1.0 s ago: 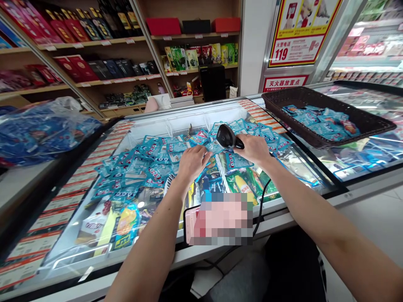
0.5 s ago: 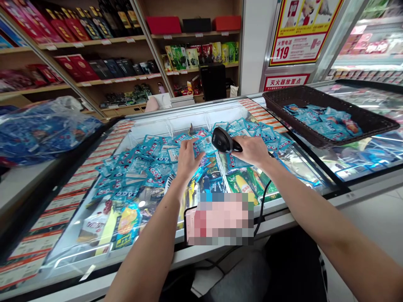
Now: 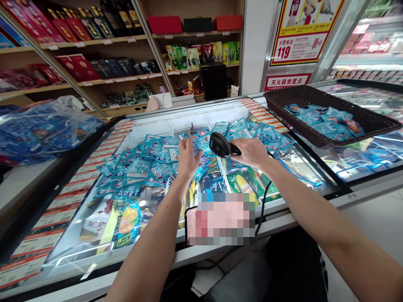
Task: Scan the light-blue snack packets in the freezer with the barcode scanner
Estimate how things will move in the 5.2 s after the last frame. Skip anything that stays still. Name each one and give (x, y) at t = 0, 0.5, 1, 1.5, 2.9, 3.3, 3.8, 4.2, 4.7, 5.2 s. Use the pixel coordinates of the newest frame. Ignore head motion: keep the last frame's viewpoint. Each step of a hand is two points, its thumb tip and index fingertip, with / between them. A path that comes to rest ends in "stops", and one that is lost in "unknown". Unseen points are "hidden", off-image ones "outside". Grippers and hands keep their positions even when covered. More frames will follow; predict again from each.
black handheld barcode scanner: (223, 146) (222, 148) (221, 148) (220, 149) (232, 134) (228, 137) (224, 146) stops
light-blue snack packet: hidden hidden hidden hidden (219, 156) (206, 147) (204, 146) stops
left hand: (206, 150)/(197, 137) (206, 150)/(198, 137) (205, 149)/(198, 136) (198, 150)/(195, 135) (221, 161)/(217, 152) (206, 152)/(202, 138) (203, 151)/(201, 138) (203, 151)/(202, 138) (200, 149)/(199, 136) (200, 149)/(199, 135)
right hand: (231, 154)/(231, 145) (231, 155)/(230, 146) (231, 155)/(230, 146) (230, 156)/(229, 147) (237, 143)/(241, 136) (235, 146)/(237, 138) (233, 153)/(233, 145) stops

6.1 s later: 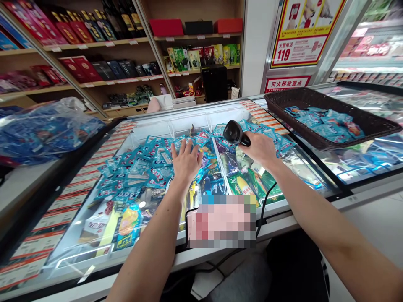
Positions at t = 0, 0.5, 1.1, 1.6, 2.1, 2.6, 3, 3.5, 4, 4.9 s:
black handheld barcode scanner: (235, 134) (235, 136) (250, 122) (251, 123) (240, 132) (235, 130) (226, 149) (222, 153) (223, 152) (228, 148)
light-blue snack packet: hidden hidden hidden (232, 133) (221, 142) (215, 141) (201, 146) (200, 146) (200, 145) hidden
left hand: (204, 154)/(202, 147) (201, 152)/(203, 143) (220, 129)/(214, 122) (236, 136)/(232, 126) (228, 146)/(223, 133) (212, 146)/(208, 137) (197, 147)/(194, 138) (197, 148)/(194, 137) (197, 149)/(192, 136) (185, 151)/(182, 140)
right hand: (241, 144)/(245, 138) (240, 145)/(243, 140) (252, 132)/(257, 131) (252, 133)/(255, 131) (245, 142)/(248, 138) (240, 140)/(244, 136) (236, 155)/(234, 145) (233, 160)/(231, 151) (232, 160)/(231, 151) (236, 156)/(236, 148)

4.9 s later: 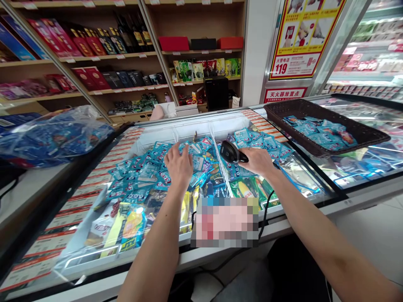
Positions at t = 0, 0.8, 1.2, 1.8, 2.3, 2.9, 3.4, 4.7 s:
light-blue snack packet: hidden hidden hidden (225, 162) (219, 155) (210, 151) stops
left hand: (193, 156)/(190, 145) (212, 161)/(210, 158) (224, 164)/(217, 155) (226, 168)/(220, 158) (217, 162)/(214, 149) (208, 154)/(201, 143) (207, 155)/(203, 142) (205, 153)/(200, 141)

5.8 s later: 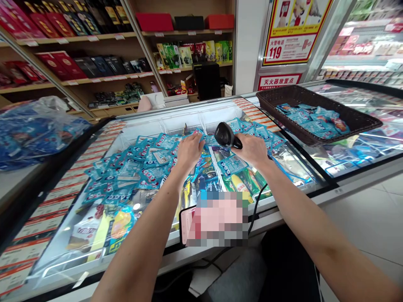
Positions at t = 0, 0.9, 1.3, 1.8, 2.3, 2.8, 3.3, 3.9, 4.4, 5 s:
black handheld barcode scanner: (227, 137) (220, 141) (217, 148) (215, 150) (215, 151) (215, 150) (222, 142) (225, 139) stops
light-blue snack packet: hidden (190, 142) (191, 145) (191, 145) (191, 145) (191, 145) (175, 147) hidden hidden hidden
left hand: (204, 142)/(203, 135) (186, 147)/(185, 144) (187, 150)/(186, 147) (189, 149)/(186, 149) (189, 149)/(185, 152) (189, 150)/(185, 152) (185, 149)/(166, 134) (198, 153)/(195, 146) (222, 166)/(217, 154) (224, 170)/(221, 155)
right hand: (232, 146)/(236, 139) (229, 152)/(228, 142) (226, 157)/(225, 147) (225, 159)/(224, 148) (225, 159)/(223, 149) (225, 159)/(224, 149) (230, 151)/(231, 143) (230, 148)/(233, 141) stops

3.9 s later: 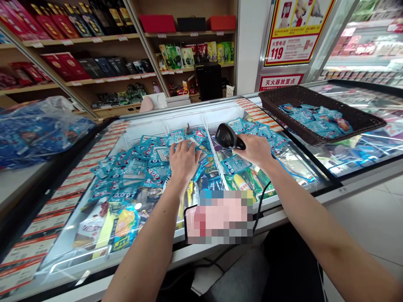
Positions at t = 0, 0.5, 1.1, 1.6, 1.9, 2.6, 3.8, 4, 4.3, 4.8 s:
black handheld barcode scanner: (229, 138) (229, 136) (230, 136) (231, 135) (226, 141) (221, 148) (228, 139) (229, 138) (232, 137) (237, 130)
light-blue snack packet: hidden (235, 164) (234, 169) (211, 148) (196, 141) (196, 142) (177, 148) hidden hidden hidden
left hand: (202, 152)/(199, 145) (226, 165)/(221, 153) (227, 168)/(225, 154) (209, 153)/(203, 147) (191, 146)/(188, 143) (192, 145)/(187, 145) (191, 147)/(184, 140) (205, 156)/(207, 146) (204, 156)/(207, 151) (205, 153)/(204, 151)
right hand: (234, 147)/(237, 140) (235, 146)/(238, 138) (236, 146)/(238, 138) (237, 145)/(240, 137) (233, 150)/(234, 142) (230, 156)/(230, 148) (234, 148)/(236, 140) (235, 147)/(237, 140) (238, 146)/(241, 139) (243, 141)/(245, 133)

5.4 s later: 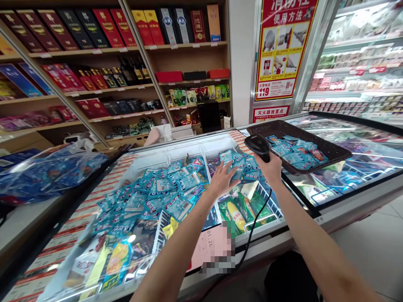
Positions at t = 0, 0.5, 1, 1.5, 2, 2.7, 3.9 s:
black handheld barcode scanner: (258, 147) (261, 147) (242, 154) (221, 158) (213, 173) (207, 184) (215, 173)
bunch of light-blue snack packets: (242, 166) (243, 164) (225, 170) (204, 181) (187, 187) (176, 189) (176, 189)
left hand: (240, 181)/(239, 167) (264, 176)/(265, 166) (249, 183)/(249, 172) (210, 180)/(207, 173) (198, 190)/(194, 180) (191, 187)/(189, 177) (182, 187)/(188, 181)
right hand: (256, 155)/(258, 155) (259, 155)/(261, 155) (243, 162)/(246, 161) (222, 167)/(227, 165) (219, 180)/(220, 172) (216, 190)/(215, 182) (221, 181)/(223, 174)

